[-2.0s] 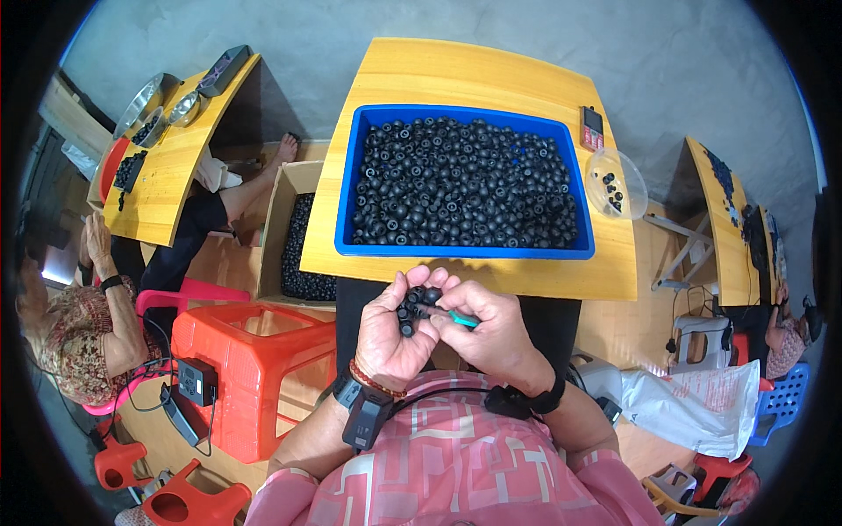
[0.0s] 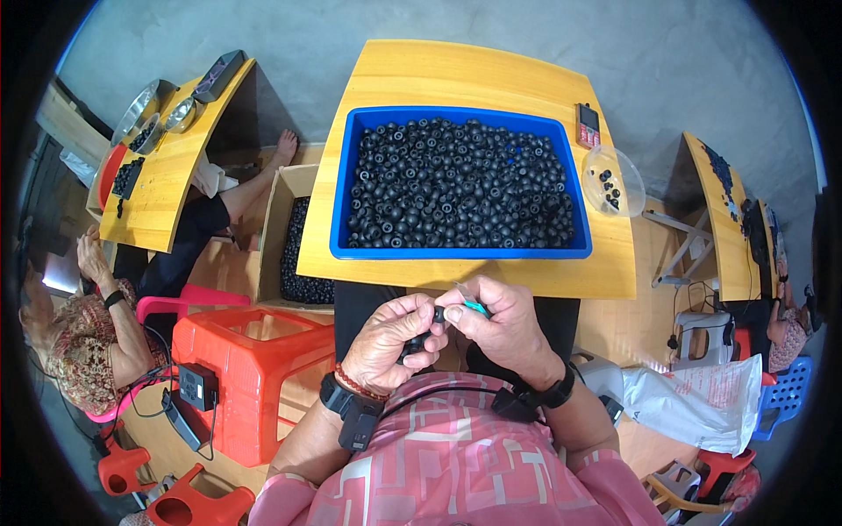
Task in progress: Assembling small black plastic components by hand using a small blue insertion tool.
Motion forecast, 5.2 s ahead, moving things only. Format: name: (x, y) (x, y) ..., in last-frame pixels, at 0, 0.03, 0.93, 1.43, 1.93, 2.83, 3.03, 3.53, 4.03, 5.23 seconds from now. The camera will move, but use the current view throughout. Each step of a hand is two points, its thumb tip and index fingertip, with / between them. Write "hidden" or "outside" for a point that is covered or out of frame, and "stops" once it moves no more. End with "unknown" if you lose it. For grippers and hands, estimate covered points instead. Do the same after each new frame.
small blade tool with teal handle: (471, 302) (471, 303) (437, 317) (434, 316) (477, 302) (467, 307) (465, 304) (458, 309) (452, 310) (465, 314)
handful of black plastic caps: (413, 346) (413, 346) (407, 341) (405, 342) (406, 339) (410, 342) (411, 344) (283, 300) (329, 286) (421, 329)
small black plastic cap: (438, 314) (438, 315) (431, 305) (431, 306) (433, 306) (434, 306) (436, 311) (280, 251) hidden hidden
left hand: (423, 303)/(432, 311) (422, 304)/(432, 312) (417, 307)/(417, 307) (415, 307)/(417, 309) (414, 296)/(427, 305) (416, 296)/(427, 307) (417, 301)/(426, 311) (266, 258)/(277, 242) (297, 254)/(324, 238) (421, 288)/(439, 284)
right hand: (447, 311)/(444, 306) (448, 311)/(445, 306) (450, 325)/(445, 296) (450, 325)/(443, 299) (470, 312)/(467, 287) (445, 308)/(446, 298) (445, 306)/(445, 302) (443, 316)/(443, 312) (432, 318)/(432, 304) (442, 305)/(453, 296)

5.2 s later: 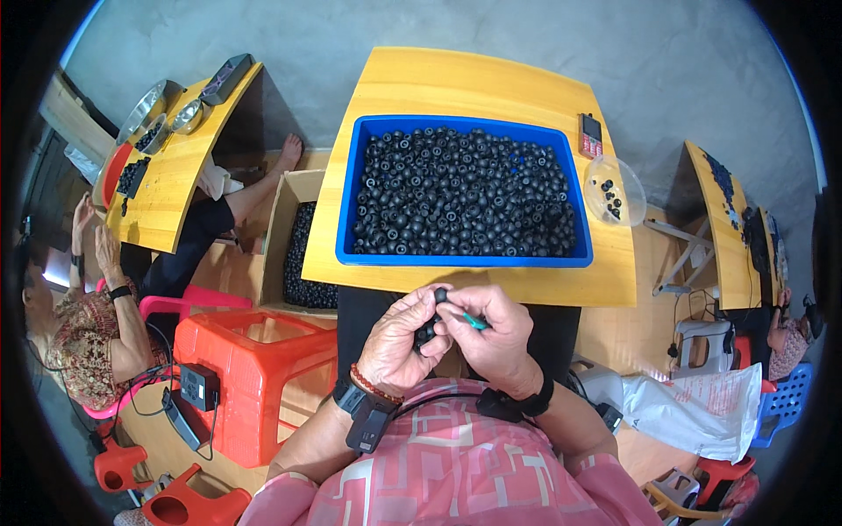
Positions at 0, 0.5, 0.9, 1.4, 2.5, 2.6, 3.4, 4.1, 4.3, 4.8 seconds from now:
small blade tool with teal handle: (467, 320) (461, 321) (474, 312) (470, 309) (439, 319) (439, 318) (464, 283) (446, 335) (437, 343) (475, 316)
handful of black plastic caps: (424, 334) (417, 342) (415, 343) (411, 346) (405, 346) (405, 345) (397, 347) (407, 348) stops
small black plastic cap: (441, 295) (438, 309) (441, 308) (439, 314) (434, 308) (434, 308) (424, 315) stops
left hand: (424, 294)/(442, 291) (417, 301)/(429, 302) (423, 302)/(433, 299) (422, 306)/(432, 308) (417, 309)/(422, 305) (417, 309)/(422, 305) (408, 309)/(418, 306) (417, 304)/(427, 306) (411, 302)/(423, 305) (409, 302)/(421, 305)
right hand: (445, 311)/(456, 302) (442, 327)/(439, 298) (449, 317)/(447, 297) (450, 311)/(451, 306) (450, 328)/(449, 301) (450, 327)/(449, 301) (478, 295)/(472, 278) (442, 335)/(439, 311) (435, 332)/(435, 318) (448, 318)/(455, 298)

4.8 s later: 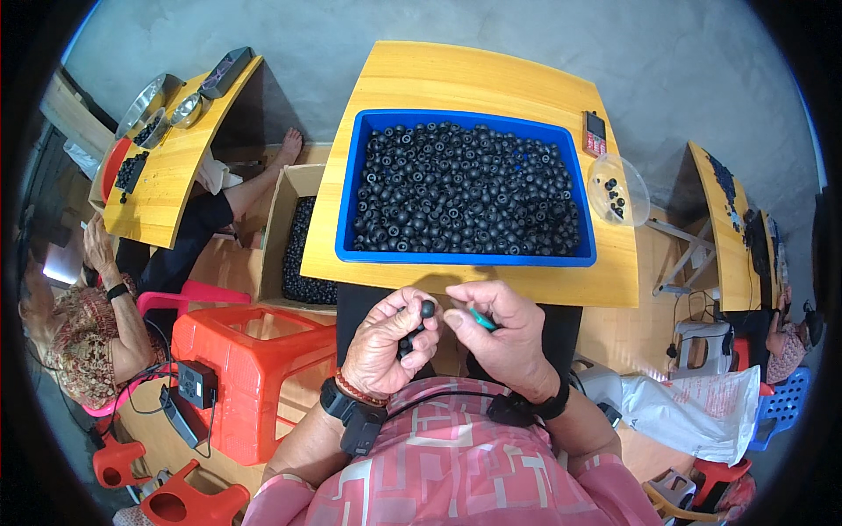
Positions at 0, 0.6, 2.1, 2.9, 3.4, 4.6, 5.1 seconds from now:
small blade tool with teal handle: (478, 316) (478, 317) (440, 296) (466, 308) (458, 322) (463, 312) (469, 309)
handful of black plastic caps: (405, 346) (407, 343) (402, 345) (341, 338) (282, 287) (427, 328) (425, 336)
small black plastic cap: (428, 309) (429, 307) (425, 312) (352, 295) hidden hidden hidden
left hand: (411, 301)/(423, 304) (412, 298)/(425, 304) (409, 304)/(415, 307) (338, 295)/(345, 293) (261, 262)/(274, 253) (424, 293)/(442, 285) (424, 295)/(431, 303)
right hand: (451, 317)/(458, 297) (454, 321)/(460, 302) (455, 309)/(453, 284) (443, 315)/(447, 310) (438, 329)/(443, 323) (444, 309)/(454, 296) (448, 316)/(444, 304)

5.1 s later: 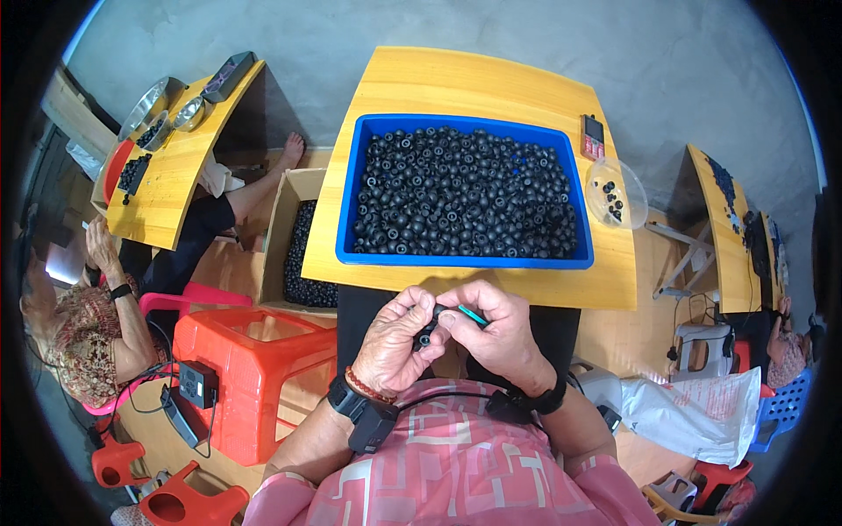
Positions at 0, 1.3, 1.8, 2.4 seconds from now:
small blade tool with teal handle: (466, 312) (470, 298) (457, 318) (438, 324)
right hand: (445, 318)/(441, 307) (452, 309)/(451, 309) (464, 328)/(453, 310) (447, 334)/(445, 310)

